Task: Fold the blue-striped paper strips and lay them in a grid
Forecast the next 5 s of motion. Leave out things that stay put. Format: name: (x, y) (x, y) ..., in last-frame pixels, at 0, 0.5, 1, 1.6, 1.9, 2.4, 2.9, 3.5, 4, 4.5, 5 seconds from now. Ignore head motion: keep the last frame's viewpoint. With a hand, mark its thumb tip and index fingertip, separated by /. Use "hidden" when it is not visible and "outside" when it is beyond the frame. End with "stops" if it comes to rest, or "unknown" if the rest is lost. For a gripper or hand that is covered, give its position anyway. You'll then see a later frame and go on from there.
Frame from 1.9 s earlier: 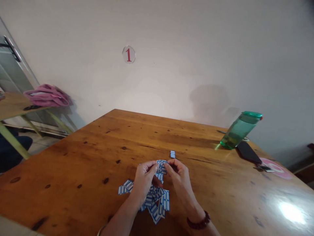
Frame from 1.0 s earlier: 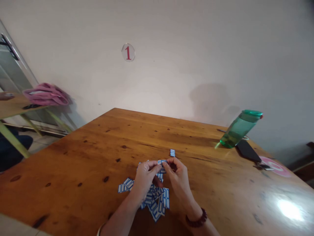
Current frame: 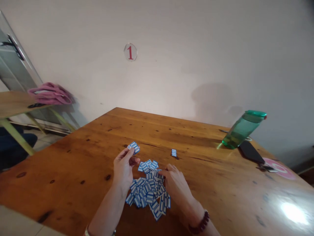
blue-striped paper strips: (134, 148) (136, 149) (137, 149) (147, 156) (150, 159) (154, 162) (160, 165) (160, 166) (162, 166) (162, 163) (165, 165)
blue-striped paper strip: hidden hidden (148, 163) (156, 159) (156, 161) (167, 162) (162, 166) hidden hidden hidden hidden
left hand: (137, 149)/(133, 150) (138, 149)/(135, 150) (140, 150)/(137, 150) (149, 156)/(148, 157) (152, 157)/(151, 162) (155, 160)/(156, 163) (160, 164)/(162, 169) (162, 165)/(163, 170) (163, 165)/(164, 171) (164, 163)/(161, 163) (165, 163)/(162, 170)
right hand: (167, 178)/(157, 177) (158, 167)/(151, 167) (149, 163)/(149, 166) (155, 154)/(154, 154) (154, 159)/(154, 155) (169, 162)/(169, 167) (166, 166)/(168, 172) (165, 164)/(168, 169) (165, 163)/(168, 169) (163, 164)/(163, 167) (166, 165)/(166, 167)

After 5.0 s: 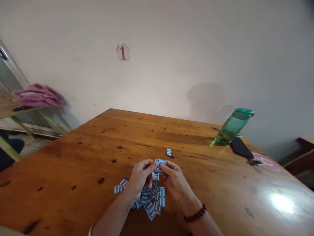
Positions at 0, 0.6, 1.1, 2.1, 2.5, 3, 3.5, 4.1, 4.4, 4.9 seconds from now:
blue-striped paper strips: (159, 165) (161, 167) (159, 164) (168, 170) (168, 170) (168, 173) stops
left hand: (159, 163)/(156, 170) (160, 165)/(156, 171) (160, 165)/(157, 170) (157, 175)/(161, 163) (157, 181)/(162, 166) (157, 182)/(160, 166) (157, 186)/(161, 168) (159, 188)/(162, 168) (159, 187)/(161, 168) (157, 186)/(160, 168)
right hand: (160, 165)/(160, 167) (161, 165)/(161, 168) (159, 164)/(160, 167) (173, 169)/(171, 174) (172, 171)/(170, 174) (170, 173)/(169, 176) stops

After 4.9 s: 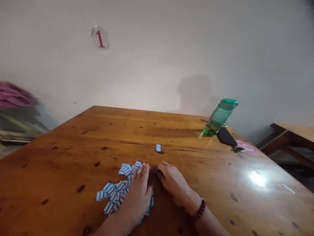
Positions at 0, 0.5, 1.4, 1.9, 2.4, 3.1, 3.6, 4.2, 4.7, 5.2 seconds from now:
blue-striped paper strips: (156, 171) (155, 169) (150, 177) (154, 173) (151, 172) (149, 173) (149, 175) (161, 156) (166, 148) (166, 148)
left hand: (146, 185)/(149, 166) (145, 168)/(148, 165) (150, 175)/(148, 177) (148, 166)/(150, 172) (156, 175)/(152, 175) (150, 171)/(148, 174) (150, 169)/(149, 168) (137, 161)/(138, 161) stops
right hand: (159, 172)/(157, 176) (154, 172)/(157, 176) (153, 174)/(154, 177) (156, 170)/(158, 172) (153, 169)/(156, 173) (150, 171)/(152, 176) (154, 169)/(156, 172) unknown

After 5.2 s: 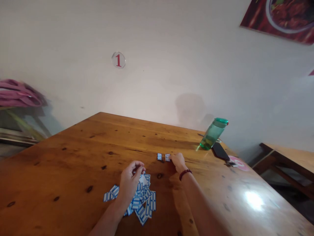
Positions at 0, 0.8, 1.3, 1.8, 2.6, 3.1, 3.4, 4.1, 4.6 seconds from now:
blue-striped paper strips: hidden hidden hidden hidden hidden hidden hidden (128, 189) (131, 178)
left hand: (144, 166)/(144, 167) (144, 166)/(144, 167) (141, 164)/(141, 164) (129, 159)/(130, 158) (124, 157)/(126, 156) (120, 198)/(122, 197) (129, 197)/(131, 195) (129, 194)/(130, 194) (134, 179)/(133, 181)

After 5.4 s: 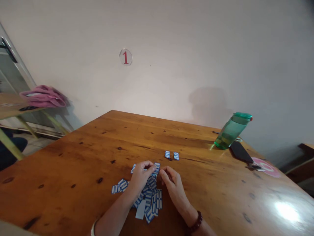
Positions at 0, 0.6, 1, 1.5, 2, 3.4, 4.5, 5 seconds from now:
blue-striped paper strips: (156, 168) (166, 169) (168, 168) (168, 168) (166, 169) (164, 166) (163, 169) (159, 171)
blue-striped paper strip: hidden hidden hidden (137, 169) (137, 161) (138, 170) (148, 163) (161, 165)
left hand: (157, 167)/(156, 172) (143, 158)/(144, 161) (138, 158)/(140, 158) (136, 170)/(136, 167) (136, 160)/(137, 164) (135, 169)/(136, 167) (152, 157)/(149, 164) (163, 167)/(161, 164)
right hand: (160, 170)/(160, 178) (165, 167)/(166, 172) (167, 166)/(168, 172) (167, 165)/(168, 171) (166, 166)/(166, 173) (167, 165)/(168, 171) (166, 166)/(164, 170) (159, 173)/(157, 177)

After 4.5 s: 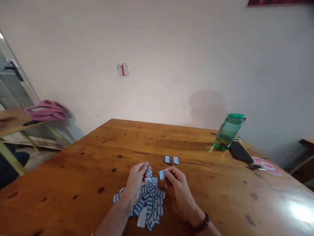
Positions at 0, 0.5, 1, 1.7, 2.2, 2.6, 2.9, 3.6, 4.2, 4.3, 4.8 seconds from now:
blue-striped paper strips: (163, 174) (159, 176) (163, 173) (165, 172) (163, 172) (164, 172) (164, 173) (164, 172) (165, 179) (165, 177) (152, 165)
blue-striped paper strip: (148, 169) (161, 170) (163, 172) hidden hidden hidden hidden hidden hidden hidden hidden
left hand: (151, 163)/(149, 170) (162, 172)/(161, 169) (165, 176)/(169, 171) (168, 182)/(173, 171) (166, 175)/(168, 173) (165, 174)/(163, 174) (165, 174)/(164, 174) (164, 175)/(164, 176) (162, 178)/(166, 180) (163, 178)/(166, 180) (153, 165)/(151, 166)
right hand: (165, 171)/(164, 175) (159, 178)/(157, 183) (164, 174)/(163, 177) (167, 172)/(165, 175) (165, 172)/(167, 176) (165, 171)/(166, 176) (166, 171)/(166, 175) (166, 171)/(166, 176) (164, 175)/(166, 180) (165, 174)/(166, 178) (163, 176)/(161, 174)

